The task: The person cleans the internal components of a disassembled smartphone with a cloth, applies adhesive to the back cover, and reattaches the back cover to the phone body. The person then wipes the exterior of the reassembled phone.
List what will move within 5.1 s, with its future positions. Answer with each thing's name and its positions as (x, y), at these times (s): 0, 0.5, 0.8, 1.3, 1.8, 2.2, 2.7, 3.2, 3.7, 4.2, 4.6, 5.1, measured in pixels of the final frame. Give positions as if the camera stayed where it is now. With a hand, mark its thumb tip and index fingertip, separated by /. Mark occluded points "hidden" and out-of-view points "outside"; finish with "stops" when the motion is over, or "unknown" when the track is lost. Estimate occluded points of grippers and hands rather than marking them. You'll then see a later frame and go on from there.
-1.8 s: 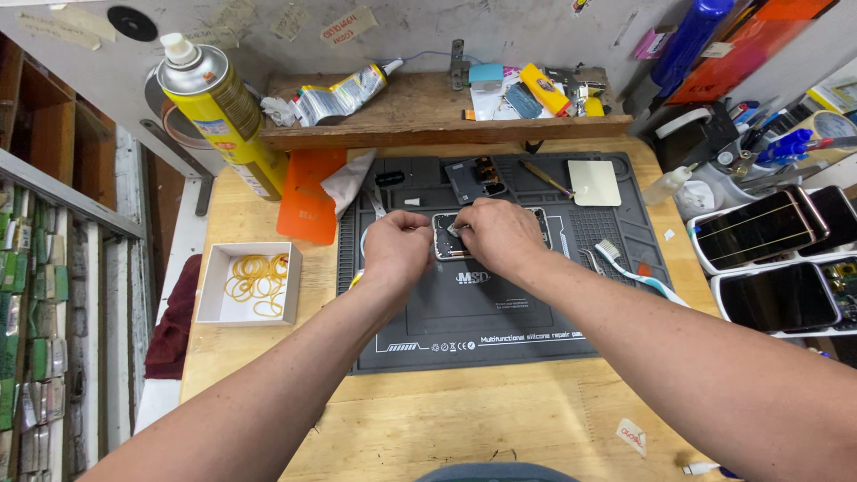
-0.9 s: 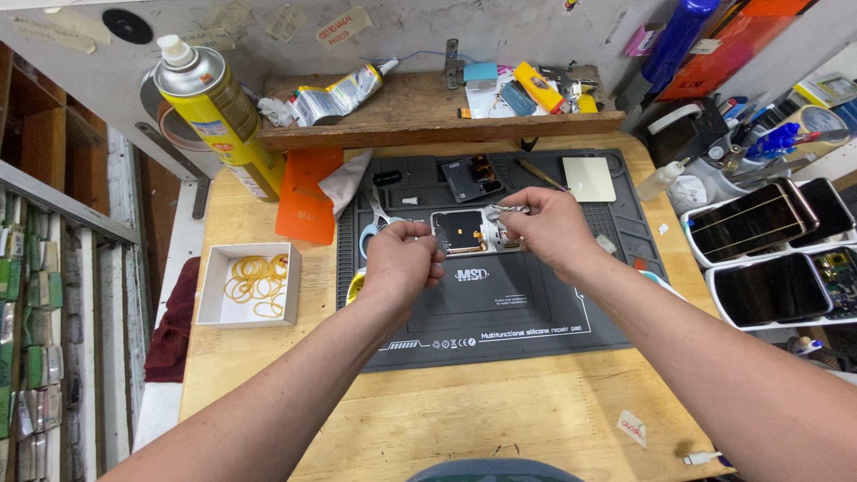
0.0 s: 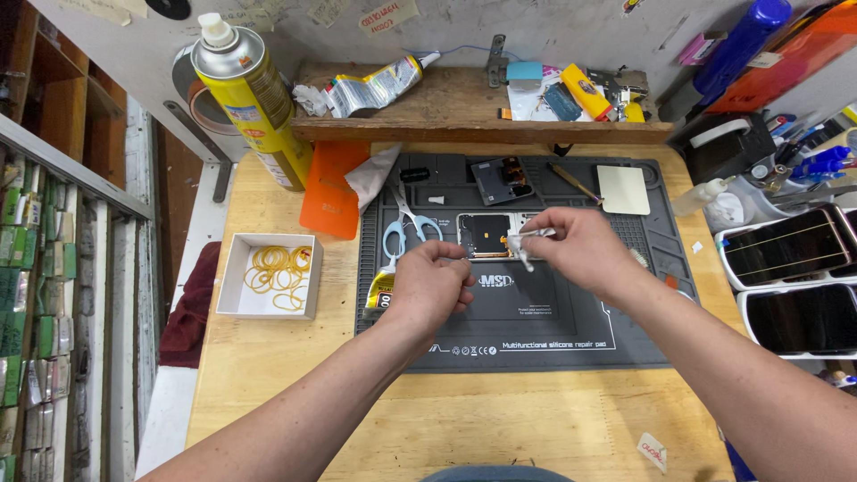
crumpled white cloth: (520, 246) (517, 290) (496, 301) (486, 289) (482, 288) (483, 287) (482, 286) (482, 286) (483, 287) (488, 288) stops
curved metal tweezers: hidden hidden (637, 273) (530, 215) (504, 220) (499, 222) (506, 222) (507, 222) (554, 229) (551, 238) (540, 241) (566, 277)
left hand: (466, 265)/(464, 254) (508, 293)/(504, 293) (488, 298)/(481, 296) (471, 285)/(466, 280) (465, 285)/(463, 281) (468, 285)/(464, 280) (467, 287)/(464, 282) (468, 286)/(465, 282) (468, 286)/(464, 281) (471, 287)/(467, 283) (469, 287)/(466, 283) (490, 294)/(474, 266)
right hand: (520, 245)/(519, 238) (579, 261)/(585, 261) (637, 290)/(647, 285) (535, 220)/(535, 212) (511, 221)/(510, 213) (505, 224)/(506, 218) (514, 224)/(514, 215) (514, 223)/(514, 216) (554, 237)/(555, 229) (548, 245)/(549, 233) (538, 248)/(538, 235) (562, 287)/(561, 274)

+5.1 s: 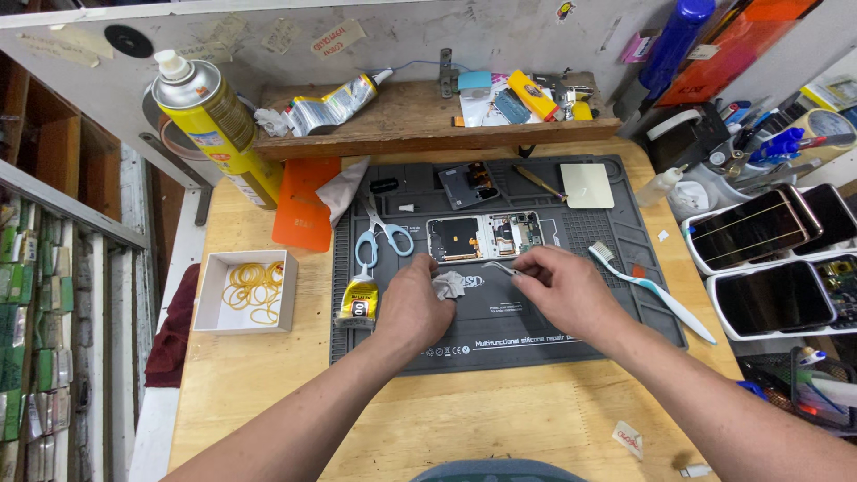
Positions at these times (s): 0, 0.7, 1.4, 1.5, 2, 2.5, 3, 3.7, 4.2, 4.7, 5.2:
curved metal tweezers: (510, 270) hidden hidden hidden hidden hidden (573, 307) stops
yellow glue tube: (358, 300) (366, 301) (419, 276) (427, 279) (433, 283) (434, 284) (434, 281) (410, 277) (401, 289) (391, 288) (392, 277)
small white glue cap: (406, 208) (401, 205) (444, 210) (452, 216) (456, 224) (463, 218) (456, 223) (435, 256) (427, 266) stops
left hand: (449, 293)/(434, 268) (361, 294)/(340, 286) (413, 261)/(410, 249) (423, 264)/(421, 251) (433, 269)/(430, 256) (435, 272)/(428, 260) (436, 272)/(430, 261) (414, 276)/(409, 259) (406, 285)/(398, 269) (397, 289)/(385, 272) (402, 283)/(393, 265)
right hand: (516, 281)/(516, 269) (403, 209)/(396, 197) (446, 202)/(445, 196) (454, 208)/(452, 202) (463, 216)/(459, 210) (458, 221)/(454, 214) (452, 224)/(449, 217) (436, 243)/(439, 255) (419, 246)/(442, 277) (408, 255)/(424, 277) (419, 257)/(428, 272)

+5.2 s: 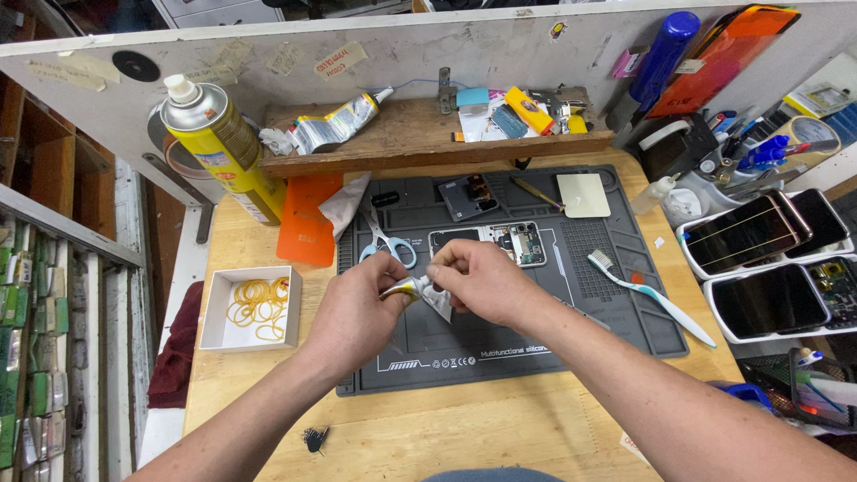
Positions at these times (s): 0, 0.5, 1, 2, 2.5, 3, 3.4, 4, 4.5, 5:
curved metal tweezers: (589, 319) (589, 319) (589, 319) (551, 292) (577, 294) (603, 298) (579, 280) (487, 254) (457, 245) (468, 231)
yellow glue tube: (400, 291) (404, 271) (404, 276) (353, 291) stops
small white glue cap: (426, 281) (434, 265) (425, 271) hidden hidden hidden hidden hidden hidden hidden
opened flip smartphone body: (489, 244) (489, 244) (489, 244) (489, 244) (510, 245) (506, 244) (504, 247) (486, 246) (481, 248) (476, 250)
left hand: (411, 297)/(401, 279) (412, 276)/(405, 261) (411, 280)/(407, 265) (353, 286)/(344, 267) (481, 274)/(474, 198) (476, 281)/(463, 201) (482, 275)/(454, 206) (469, 280)/(422, 237) stops
right hand: (427, 271)/(435, 285) (432, 268)/(437, 276) (428, 255)/(441, 285) (547, 282)/(557, 274) (581, 304)/(587, 294) (558, 253)/(569, 229) (581, 286)/(587, 277) (487, 262)/(487, 250) (460, 253)/(459, 242) (471, 238)/(471, 230)

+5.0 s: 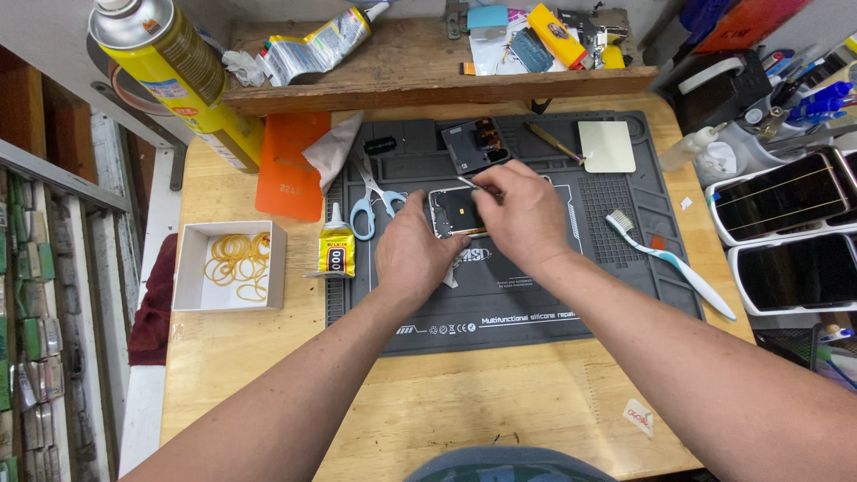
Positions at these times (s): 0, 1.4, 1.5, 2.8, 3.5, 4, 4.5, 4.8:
curved metal tweezers: (475, 186) (522, 224) (519, 219) (654, 242) (690, 276) (690, 276) (690, 276) hidden
phone back cover with black window: (475, 145) (475, 145) (475, 145) (474, 140) (517, 149) (508, 146) (493, 194) (505, 195)
opened flip smartphone body: (482, 208) (502, 207) (502, 207) (551, 206) stops
left hand: (467, 243)/(419, 195) (475, 246)/(427, 195) (474, 246)/(426, 195) (483, 148)/(471, 126) (525, 141)/(521, 131) (517, 138)/(515, 127) (516, 194)/(519, 180) (517, 188)/(512, 190)
right hand: (477, 194)/(478, 185) (509, 226)/(508, 219) (511, 221)/(509, 214) (615, 261)/(625, 243) (575, 161)/(571, 144) (562, 159)/(567, 154) (555, 219)/(562, 216) (575, 217)/(583, 211)

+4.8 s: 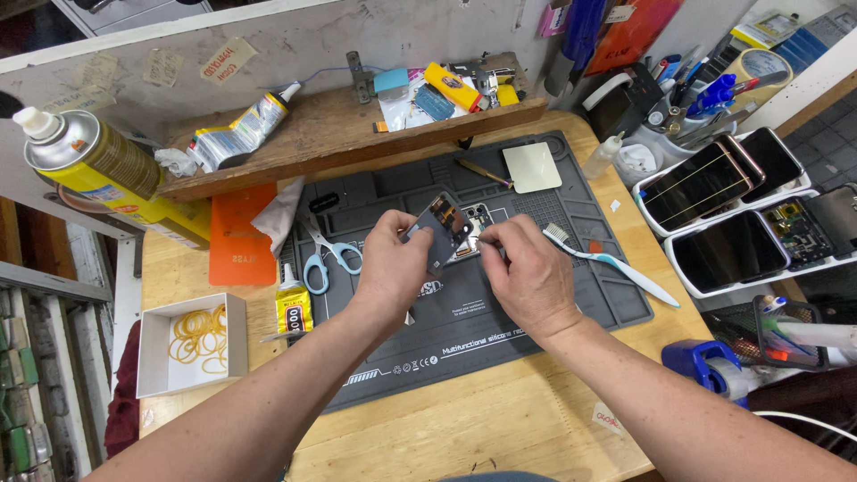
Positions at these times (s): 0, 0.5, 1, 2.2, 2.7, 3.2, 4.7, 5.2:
phone back cover with black window: (438, 230) (443, 230) (462, 246) (456, 196) (477, 205) (481, 207) (474, 191) (463, 194)
left hand: (430, 228)/(429, 229) (432, 238)/(426, 236) (474, 280)/(453, 254) (477, 181)/(465, 192) (482, 217)/(469, 186) (482, 242)/(478, 174) (482, 211)/(455, 180) (471, 212)/(447, 181)
right hand: (482, 246)/(487, 239) (483, 231)/(494, 210) (474, 261)/(470, 188) (527, 223)/(525, 215) (522, 229)/(512, 209) (517, 236)/(512, 207) (502, 222)/(503, 216) (489, 217)/(491, 213)

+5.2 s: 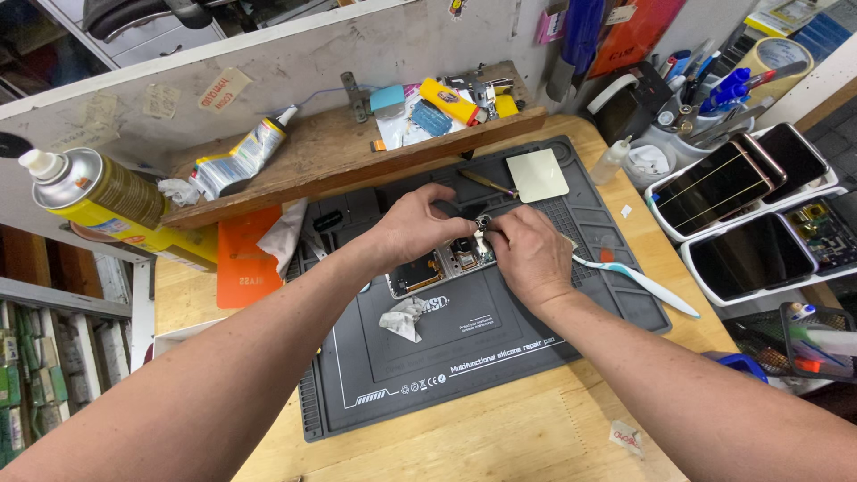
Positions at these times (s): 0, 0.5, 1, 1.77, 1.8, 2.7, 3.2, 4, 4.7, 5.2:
phone back cover with black window: (462, 212) (458, 211) (463, 220) (464, 215) (464, 215) (469, 234) (484, 243) (482, 242) (469, 247) (468, 245)
left hand: (470, 231)/(447, 198) (468, 231)/(440, 196) (470, 238)/(438, 202) (473, 235)/(437, 200) (473, 234)/(437, 200) (475, 264)/(455, 196) (481, 274)/(471, 202) (485, 275)/(471, 202) (454, 293)/(431, 225) (463, 283)/(434, 233)
right hand: (490, 234)/(493, 229) (488, 241)/(486, 235) (489, 264)/(489, 235) (490, 255)/(496, 246) (490, 255)/(496, 247) (532, 240)/(525, 219) (533, 249)/(520, 197) (504, 262)/(497, 208) (501, 265)/(492, 213) (492, 257)/(493, 209)

